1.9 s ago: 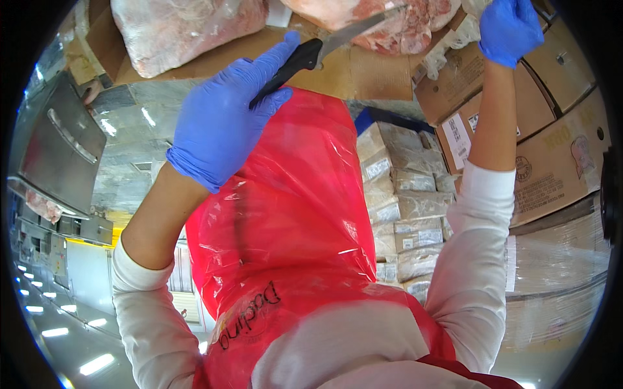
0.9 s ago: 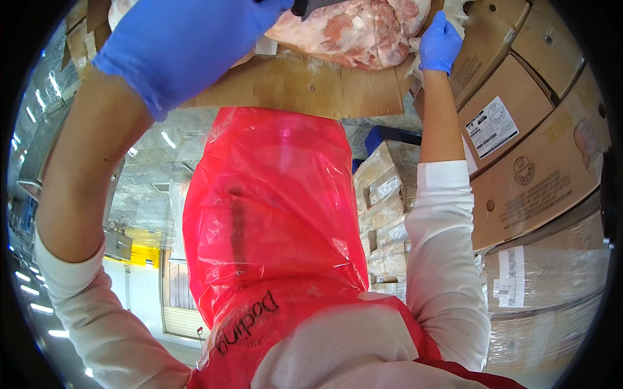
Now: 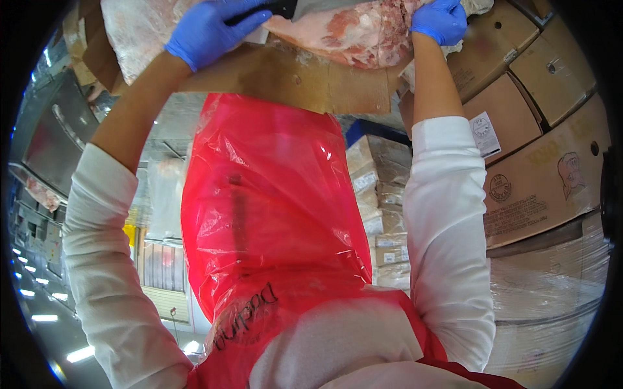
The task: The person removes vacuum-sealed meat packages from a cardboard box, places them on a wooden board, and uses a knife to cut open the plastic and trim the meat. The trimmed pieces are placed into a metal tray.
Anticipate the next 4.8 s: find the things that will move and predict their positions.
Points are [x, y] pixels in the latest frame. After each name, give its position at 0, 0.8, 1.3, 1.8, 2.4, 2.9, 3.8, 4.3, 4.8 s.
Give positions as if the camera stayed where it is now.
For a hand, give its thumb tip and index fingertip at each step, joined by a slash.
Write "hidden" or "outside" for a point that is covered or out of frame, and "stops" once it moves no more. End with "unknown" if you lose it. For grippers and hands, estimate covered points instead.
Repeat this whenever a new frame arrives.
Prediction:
black-handled knife: [292, 7] [354, 10] outside outside [324, 2] outside [313, 43] [312, 14] [322, 48]
large unwrapped pork cut: [355, 34] [367, 32] [346, 27] [338, 30] [345, 19] [336, 18] outside outside [320, 2]
left hand: [266, 17]/outside [334, 21]/[324, 15] outside outside [300, 10]/outside outside [281, 80]/[294, 34] [284, 60]/[296, 15] [301, 61]/[290, 60]
right hand: outside/[450, 1] outside outside/[437, 2] [412, 4]/[450, 4] outside outside [431, 5]/outside outside [443, 7]/outside

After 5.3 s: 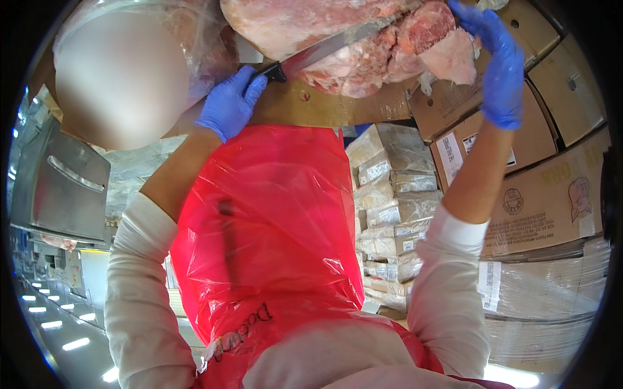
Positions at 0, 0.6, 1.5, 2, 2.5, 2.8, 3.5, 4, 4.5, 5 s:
black-handled knife: [286, 69] [296, 67] [307, 62] [315, 59] [310, 74] [288, 131] hidden hidden hidden [280, 96]
large unwrapped pork cut: [349, 41] [349, 37] [370, 51] [379, 58] [374, 51] [369, 58] [367, 60] [369, 62] [352, 56] [348, 62]
left hand: [264, 80]/[257, 77] [271, 83]/[264, 76] [315, 101]/[327, 63] [287, 75]/[301, 48] [283, 99]/[296, 61] [259, 169]/[274, 125] [247, 77]/[273, 46] [227, 44]/[263, 18] [274, 32]/[284, 11] [234, 140]/[255, 94]
right hand: [463, 20]/[455, 3] outside [459, 29]/[459, 16] [467, 39]/[466, 23] [460, 58]/[461, 40] [461, 57]/[460, 37] [463, 50]/[458, 29] [465, 52]/[455, 32] [456, 75]/[444, 58] [419, 76]/[407, 60]

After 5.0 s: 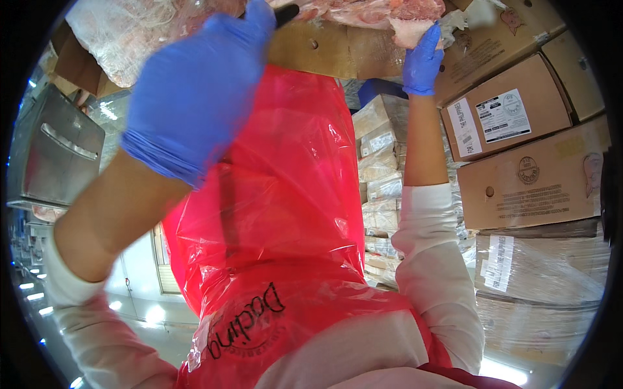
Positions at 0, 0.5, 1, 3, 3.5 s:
black-handled knife: [288, 13] [303, 58] hidden [277, 9] outside
large unwrapped pork cut: [358, 12] [365, 13] outside stops
left hand: [233, 59]/[262, 8] [295, 107]/[301, 70] [257, 67]/[292, 29] [248, 45]/[287, 20] [253, 25]/[288, 6]
right hand: [433, 28]/[419, 15] [435, 27]/[417, 12] [437, 16]/[421, 2] [443, 19]/[425, 2] [447, 19]/[432, 5]

